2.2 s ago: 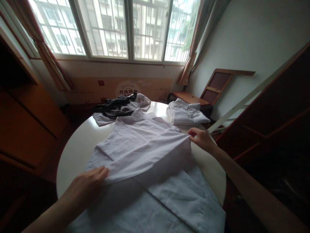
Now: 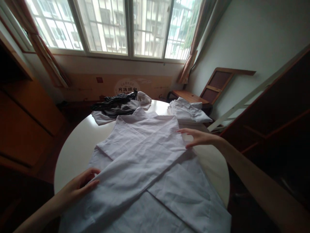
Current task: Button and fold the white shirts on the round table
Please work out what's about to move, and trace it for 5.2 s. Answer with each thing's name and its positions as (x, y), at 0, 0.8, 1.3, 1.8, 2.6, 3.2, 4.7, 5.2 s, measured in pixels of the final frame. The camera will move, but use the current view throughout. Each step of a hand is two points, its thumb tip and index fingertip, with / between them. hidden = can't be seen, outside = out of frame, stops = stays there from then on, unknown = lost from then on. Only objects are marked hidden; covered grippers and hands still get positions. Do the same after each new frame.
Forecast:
white long-sleeved shirt: (144, 164) (143, 165) (145, 166) (147, 169) (145, 170) (147, 170) (141, 159) (138, 153)
right hand: (183, 143)/(176, 132) (192, 146)/(187, 145) (193, 146)/(189, 146) (191, 146)/(188, 147) (180, 154)/(177, 155) (101, 223)/(104, 220) (166, 116)/(167, 114) (155, 129)/(156, 121)

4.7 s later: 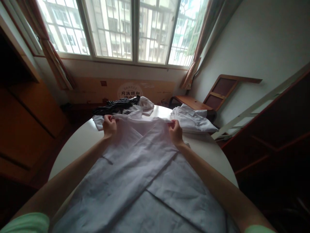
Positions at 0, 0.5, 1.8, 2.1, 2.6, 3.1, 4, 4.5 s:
white long-sleeved shirt: (141, 170) (138, 162) (139, 169) (138, 169) (132, 177) (125, 180) (123, 185) (128, 187)
left hand: (113, 117)/(113, 116) (124, 126)/(118, 117) (81, 176)/(77, 184) (84, 176)/(78, 175) (79, 167)/(78, 161) (83, 157)/(82, 155) (111, 132)/(112, 131) (113, 131)/(114, 131)
right hand: (170, 124)/(170, 122) (157, 136)/(158, 128) (193, 175)/(197, 181) (194, 175)/(197, 175) (197, 215)/(202, 223) unknown

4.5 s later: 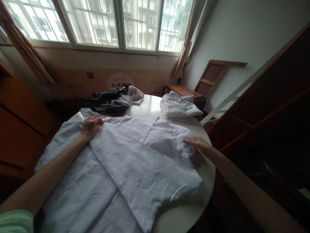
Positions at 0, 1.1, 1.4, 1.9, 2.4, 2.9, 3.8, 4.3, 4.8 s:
white long-sleeved shirt: (118, 168) (124, 167) (124, 165) (124, 164) (124, 167) (124, 167) (120, 167) (120, 166) (127, 168)
left hand: (101, 122)/(103, 121) (100, 137)/(99, 129) (78, 133)/(70, 129) (85, 123)/(79, 117) (90, 124)/(85, 121) (90, 124)/(85, 121) (86, 124)/(79, 116) (81, 114)/(83, 105) (109, 158)/(113, 143)
right hand: (185, 136)/(183, 138) (176, 140)/(175, 136) (181, 134)/(181, 132) (189, 132)/(187, 131) (173, 125)/(172, 123) (166, 123)/(164, 121) (160, 136)/(160, 128) (173, 138)/(171, 131) (154, 174)/(147, 160)

